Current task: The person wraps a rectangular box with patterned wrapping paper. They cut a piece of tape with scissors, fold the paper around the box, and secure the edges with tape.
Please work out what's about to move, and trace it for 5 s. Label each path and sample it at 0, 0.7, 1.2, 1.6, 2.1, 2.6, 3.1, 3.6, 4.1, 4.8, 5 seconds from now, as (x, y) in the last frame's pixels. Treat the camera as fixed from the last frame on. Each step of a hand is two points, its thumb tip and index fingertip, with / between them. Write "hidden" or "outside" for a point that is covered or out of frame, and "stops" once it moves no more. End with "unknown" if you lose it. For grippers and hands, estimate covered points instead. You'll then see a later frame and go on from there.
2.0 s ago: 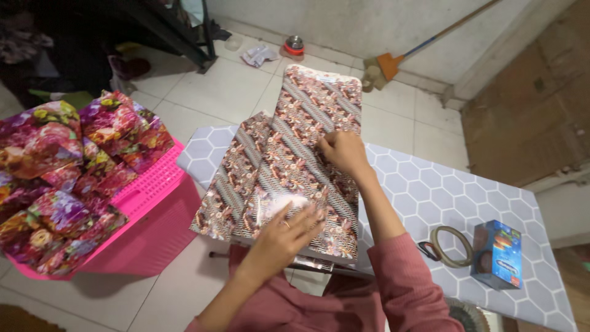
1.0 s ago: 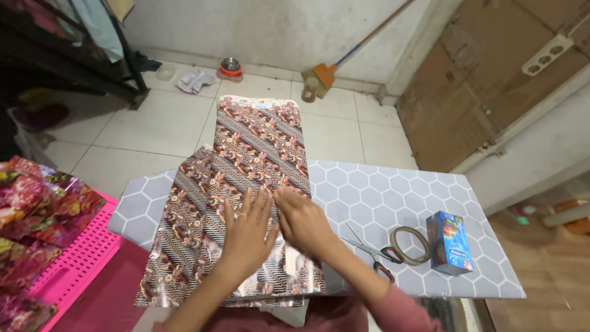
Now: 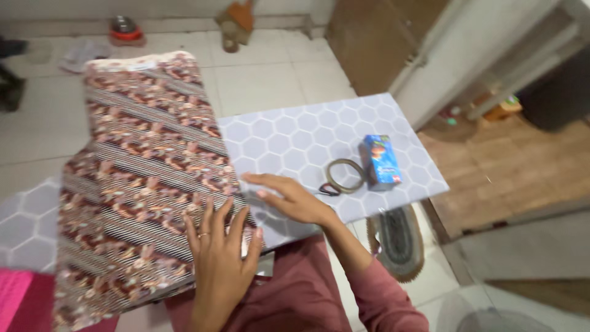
brown patterned wrapping paper: (161, 180) (249, 177) stops
roll of clear tape: (345, 175) (335, 172) (326, 179) (328, 177) (317, 194) (323, 210) (338, 211) (326, 213) (320, 212) (331, 216) (323, 214)
left hand: (258, 233)/(244, 210) (313, 192)/(318, 188) (320, 182)/(327, 176) (331, 203)/(328, 177) (324, 205)/(316, 182) (323, 213)/(322, 209) (310, 213)/(327, 206) (327, 214)/(331, 209) (329, 218)/(321, 223) (321, 206)/(325, 211) (327, 219)/(326, 219)
right hand: (261, 194)/(247, 177) (347, 190)/(346, 186) (336, 204)/(334, 199) (333, 202)/(333, 198) (338, 201)/(337, 200) (350, 210)/(346, 213) (372, 201)/(361, 211) (350, 208)/(347, 212) (340, 211)/(341, 216) (348, 216)/(345, 221) (344, 217)/(344, 222)

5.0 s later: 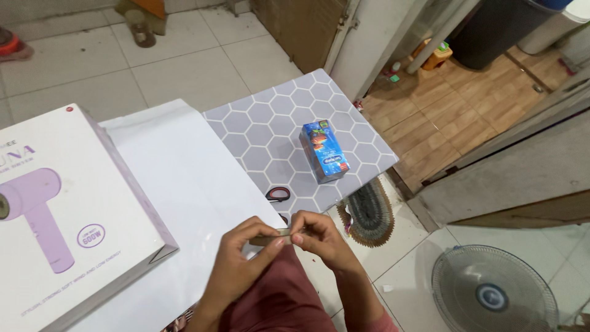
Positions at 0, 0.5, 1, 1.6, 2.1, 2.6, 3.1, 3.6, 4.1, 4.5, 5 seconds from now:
roll of clear tape: (275, 238) (279, 243) (274, 245) (282, 239) (281, 238) (274, 235) (270, 237) (272, 237) (272, 229) (274, 230) (271, 218)
left hand: (278, 244)/(279, 242) (275, 253)/(277, 249) (279, 252)/(279, 249) (278, 248)/(277, 248) (269, 239)/(274, 236) (245, 227)/(259, 232) (266, 236)/(267, 242) (261, 233)/(265, 236) (278, 239)/(274, 241) (278, 236)/(270, 238) (270, 242)/(273, 217)
right hand: (297, 237)/(299, 240) (307, 239)/(306, 242) (295, 243)/(299, 245) (293, 254)/(295, 249) (304, 240)/(300, 241) (305, 242)/(292, 240) (285, 244)/(280, 245) (288, 239)/(279, 240) (287, 227)/(295, 236) (281, 224)/(287, 231) (290, 215)/(287, 206)

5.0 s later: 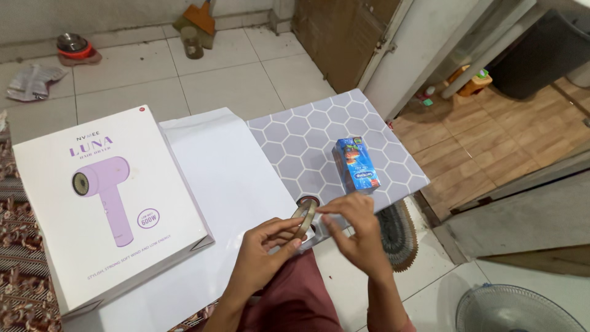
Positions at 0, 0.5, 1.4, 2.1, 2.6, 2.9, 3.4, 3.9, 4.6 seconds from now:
roll of clear tape: (303, 219) (289, 220) (270, 245) (269, 242) (269, 243) (271, 245) (277, 247) (277, 248) (280, 242)
scissors with black and red handles: (309, 202) (309, 202) (307, 210) (317, 215) (336, 231) (321, 233) (317, 231) stops
left hand: (300, 242)/(304, 219) (299, 243)/(301, 220) (277, 230)/(279, 216) (276, 231)/(282, 213) (275, 233)/(281, 213) (277, 235)/(282, 216) (283, 243)/(289, 222) (284, 245)/(275, 203) (291, 244)/(265, 197)
right hand: (322, 219)/(321, 210) (306, 233)/(311, 224) (321, 230)/(308, 203) (319, 227)/(325, 210) (337, 255)/(332, 228) (332, 261)/(321, 238) (324, 253)/(314, 235) (320, 256)/(310, 238) (319, 254)/(310, 236)

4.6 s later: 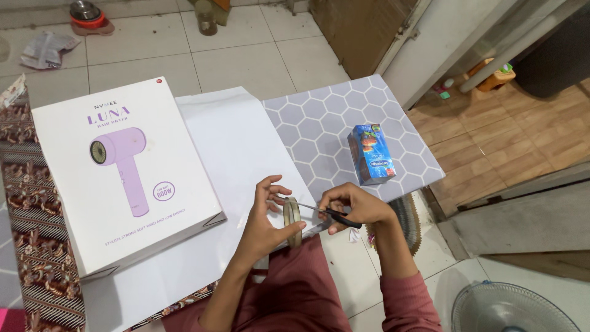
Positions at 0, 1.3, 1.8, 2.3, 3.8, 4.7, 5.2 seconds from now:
roll of clear tape: (292, 222) (290, 220) (295, 215) (307, 198) (331, 189) (317, 201) (310, 208)
scissors with black and red handles: (328, 213) (337, 208) (338, 209) (354, 202) (371, 179) (345, 171) (275, 201)
left hand: (303, 225)/(280, 177) (286, 199)/(272, 175) (285, 202)/(287, 185) (293, 194)/(302, 178) (314, 170)/(305, 151) (298, 173)/(302, 170) (265, 195)/(273, 188)
right hand: (330, 237)/(322, 218) (340, 232)/(341, 208) (336, 234)/(336, 209) (348, 218)/(345, 199) (348, 198)/(356, 183) (336, 189)/(352, 180) (286, 188)/(284, 176)

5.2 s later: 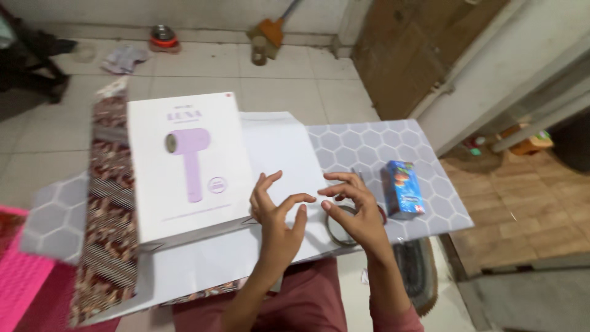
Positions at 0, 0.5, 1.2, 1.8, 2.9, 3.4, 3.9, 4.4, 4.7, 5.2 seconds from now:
brown patterned wrapping paper: (251, 226) (251, 226) (233, 238) (199, 201) (209, 188) (216, 183) (217, 181) (220, 178) (221, 175) (212, 176)
roll of clear tape: (343, 226) (343, 226) (346, 195) (360, 182) stops
left hand: (305, 208)/(313, 203) (195, 228)/(162, 204) (134, 236)/(127, 236) (225, 202)/(225, 200) (225, 232)/(228, 225) (244, 214)/(228, 206) (233, 208)/(225, 193) (221, 214)/(229, 189) (223, 214)/(231, 190) (228, 212)/(230, 198)
right hand: (324, 206)/(324, 194) (319, 207)/(334, 177) (336, 205)/(356, 167) (312, 182)/(335, 165) (307, 163)/(322, 152) (333, 120)/(325, 130) (311, 102)/(328, 98) (311, 138)/(333, 117) (295, 145)/(319, 120) (236, 153)/(248, 130)

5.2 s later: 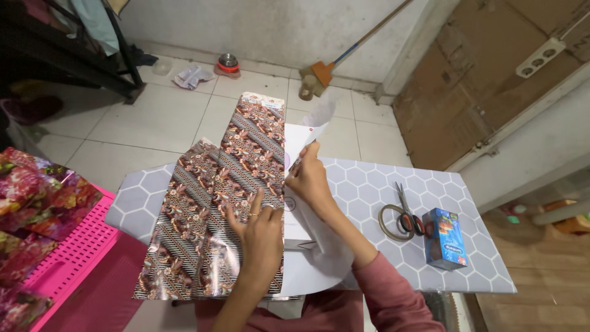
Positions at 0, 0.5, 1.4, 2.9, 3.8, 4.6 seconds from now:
left hand: (276, 224)/(280, 211) (285, 222)/(279, 215) (308, 217)/(287, 215) (293, 219)/(288, 237) (288, 241)/(285, 243) (287, 236)/(283, 241)
right hand: (289, 172)/(305, 154) (319, 176)/(339, 161) (335, 226)/(339, 215) (368, 132)/(370, 130) (335, 74)/(323, 86) (310, 80)/(315, 77)

